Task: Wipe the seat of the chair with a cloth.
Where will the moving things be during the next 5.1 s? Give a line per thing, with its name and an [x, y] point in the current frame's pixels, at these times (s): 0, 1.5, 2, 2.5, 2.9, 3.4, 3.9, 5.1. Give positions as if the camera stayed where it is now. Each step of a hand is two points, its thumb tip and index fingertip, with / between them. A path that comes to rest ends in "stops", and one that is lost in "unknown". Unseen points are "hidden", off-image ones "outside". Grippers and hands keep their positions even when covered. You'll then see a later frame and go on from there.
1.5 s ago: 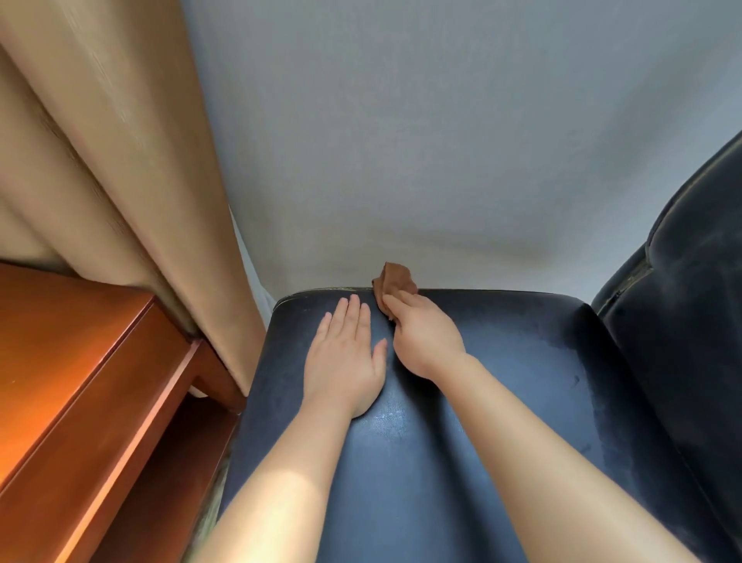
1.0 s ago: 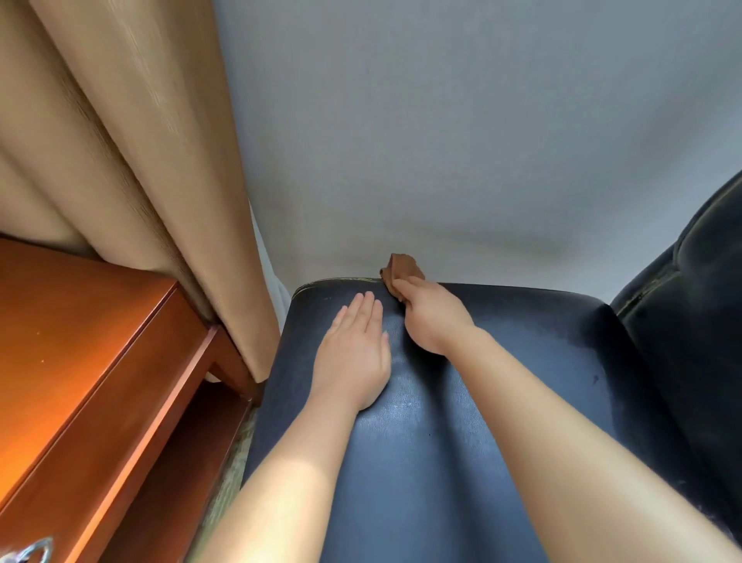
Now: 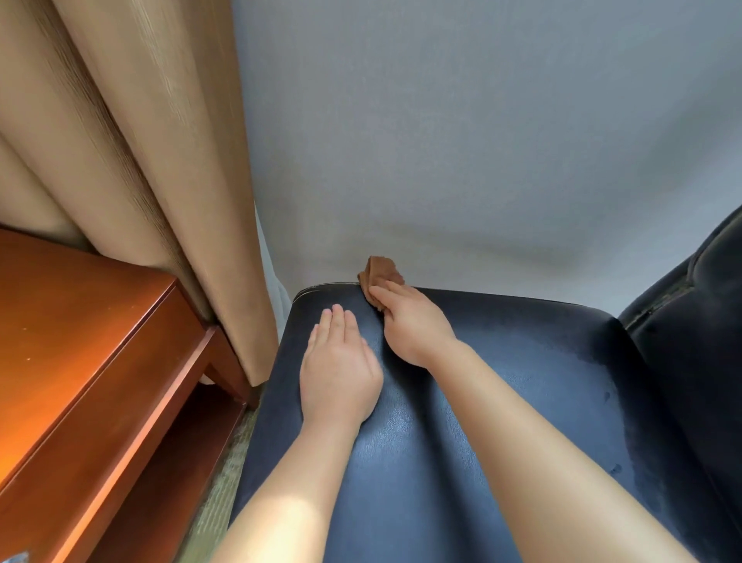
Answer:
brown cloth: [379, 279] [347, 273] [332, 273] [324, 277] [314, 276] [297, 284] [362, 271] [422, 307]
left hand: [357, 346]/[344, 333] [335, 333]/[332, 321] [327, 337]/[329, 324] [306, 339]/[311, 332] [305, 342]/[313, 339] [306, 338]/[316, 336] [309, 340]/[318, 338] [322, 388]/[341, 343]
right hand: [390, 311]/[370, 292] [356, 300]/[339, 288] [347, 295]/[323, 282] [343, 298]/[316, 285] [334, 297]/[307, 288] [313, 296]/[287, 288] [388, 292]/[361, 272] [437, 340]/[419, 305]

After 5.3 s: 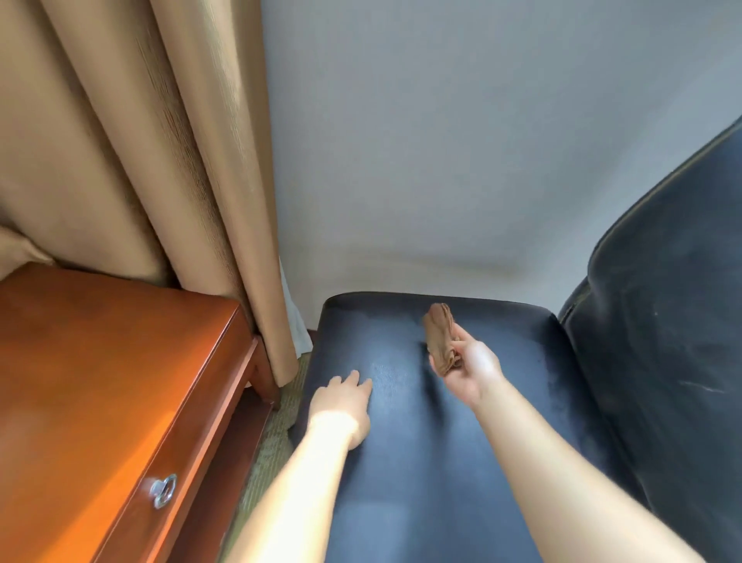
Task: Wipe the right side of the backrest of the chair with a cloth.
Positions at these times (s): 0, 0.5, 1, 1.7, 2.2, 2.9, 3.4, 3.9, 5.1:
brown cloth: [441, 339] [507, 470] outside outside outside outside outside outside hidden
left hand: [348, 404]/[365, 376] [407, 481]/[418, 445] outside/[573, 549] outside/[466, 518] outside outside outside outside unknown
right hand: [449, 359]/[440, 320] [541, 500]/[489, 424] outside outside outside outside outside outside unknown

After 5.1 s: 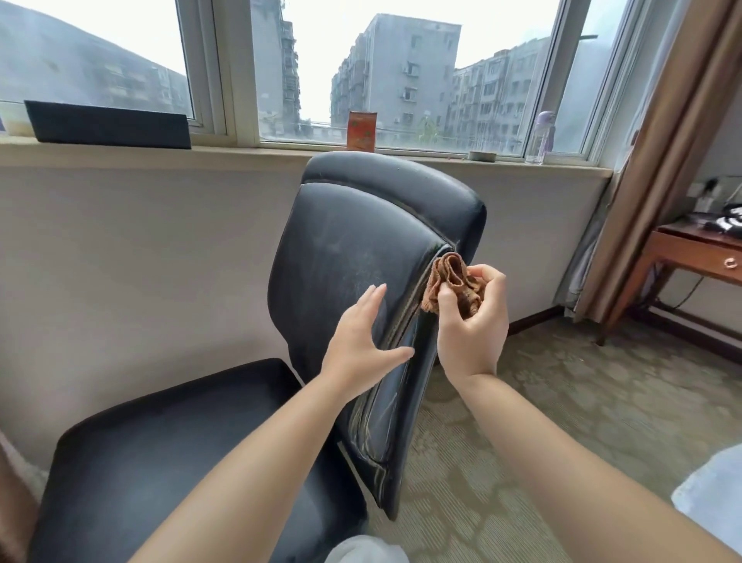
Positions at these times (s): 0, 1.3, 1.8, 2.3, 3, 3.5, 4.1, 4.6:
brown cloth: [452, 286] [407, 269] [403, 271] [402, 284] [438, 239] [438, 266] [440, 254] [430, 292]
left hand: [411, 349]/[385, 279] [373, 316]/[376, 284] [369, 323]/[374, 294] [367, 329]/[375, 302] [377, 325]/[381, 292] [392, 341]/[386, 285] [397, 336]/[389, 280] [394, 347]/[388, 289]
right hand: [447, 284]/[463, 271] [398, 283]/[415, 273] [399, 286]/[412, 273] [390, 301]/[409, 291] [425, 247]/[445, 232] [430, 269]/[443, 241] [429, 263]/[441, 239] [413, 296]/[430, 271]

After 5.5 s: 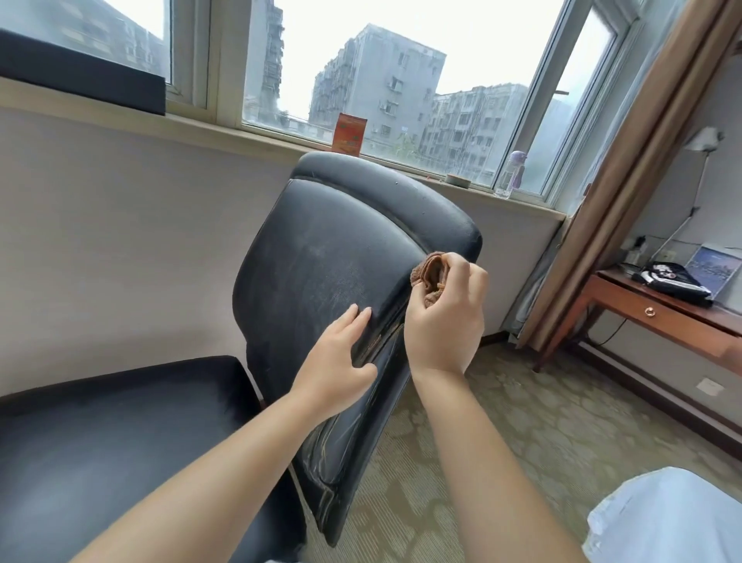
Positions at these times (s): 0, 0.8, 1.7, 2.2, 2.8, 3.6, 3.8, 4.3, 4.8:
brown cloth: [430, 277] [401, 345] [388, 325] [396, 320] [381, 351] [375, 366] [391, 348] [404, 337] [398, 352]
left hand: [367, 363]/[371, 301] [370, 382]/[367, 311] [357, 393]/[355, 322] [357, 397]/[350, 328] [357, 411]/[348, 335] [344, 417]/[340, 340] [345, 419]/[342, 340] [347, 412]/[347, 337] [345, 409]/[346, 334]
right hand: [419, 283]/[437, 261] [391, 357]/[405, 327] [384, 327]/[394, 309] [394, 326]/[400, 295] [374, 348]/[383, 328] [366, 359]/[370, 340] [381, 349]/[395, 324] [390, 338]/[407, 316] [396, 350]/[398, 335]

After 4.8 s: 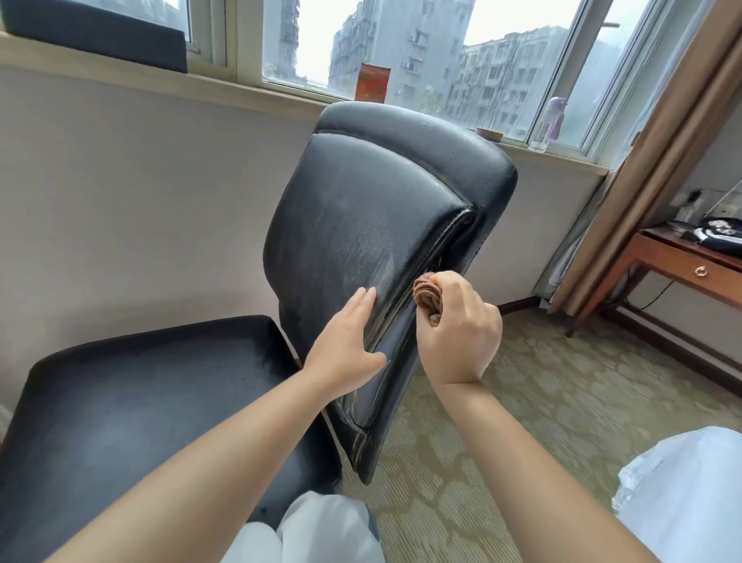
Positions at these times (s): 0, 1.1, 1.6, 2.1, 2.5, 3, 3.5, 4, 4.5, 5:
brown cloth: [428, 296] [402, 310] [434, 269] [402, 332] [425, 266] [405, 311] [418, 283] [407, 309] [418, 276] [393, 293]
left hand: [377, 352]/[375, 282] [375, 352]/[373, 280] [387, 340]/[375, 274] [384, 344]/[377, 275] [378, 341]/[377, 275] [377, 350]/[376, 281] [372, 350]/[374, 286] [379, 350]/[380, 285] [376, 349]/[378, 283] [375, 362]/[370, 300]
right hand: [426, 293]/[428, 279] [398, 314]/[408, 295] [443, 273]/[442, 254] [425, 317]/[416, 312] [454, 247]/[443, 244] [428, 305]/[424, 298] [441, 275]/[434, 265] [424, 304]/[419, 293] [415, 274]/[423, 260] [391, 312]/[399, 281]

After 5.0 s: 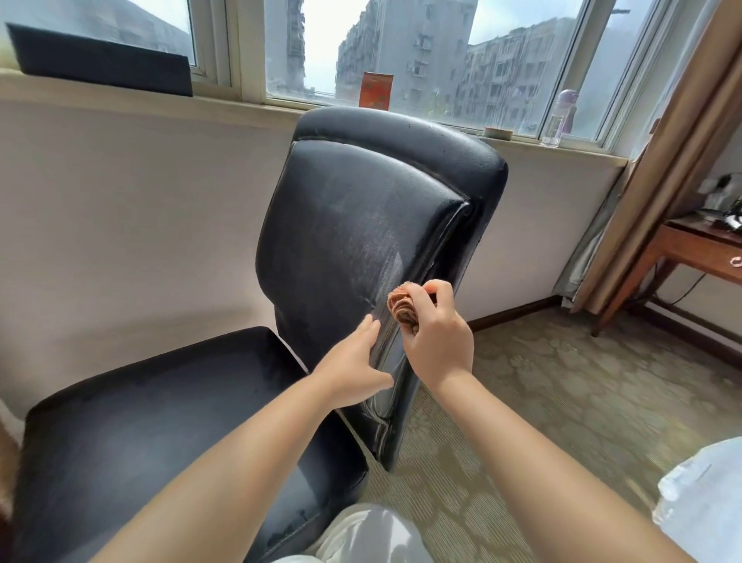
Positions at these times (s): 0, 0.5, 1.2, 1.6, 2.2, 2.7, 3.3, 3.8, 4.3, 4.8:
brown cloth: [403, 305] [402, 316] [388, 339] [402, 314] [412, 304] [431, 299] [408, 329] [422, 314] [414, 329] [423, 317]
left hand: [388, 378]/[380, 313] [384, 382]/[379, 315] [377, 389]/[372, 322] [376, 386]/[373, 321] [368, 385]/[376, 308] [359, 380]/[378, 305] [369, 377]/[385, 300] [375, 379]/[387, 303] [376, 384]/[387, 305] [374, 376]/[386, 306]
right hand: [402, 325]/[409, 292] [403, 336]/[403, 308] [390, 351]/[389, 328] [401, 329]/[402, 302] [415, 323]/[413, 292] [422, 312]/[433, 284] [406, 346]/[412, 316] [423, 331]/[429, 303] [429, 331]/[431, 322] [450, 293]/[438, 303]

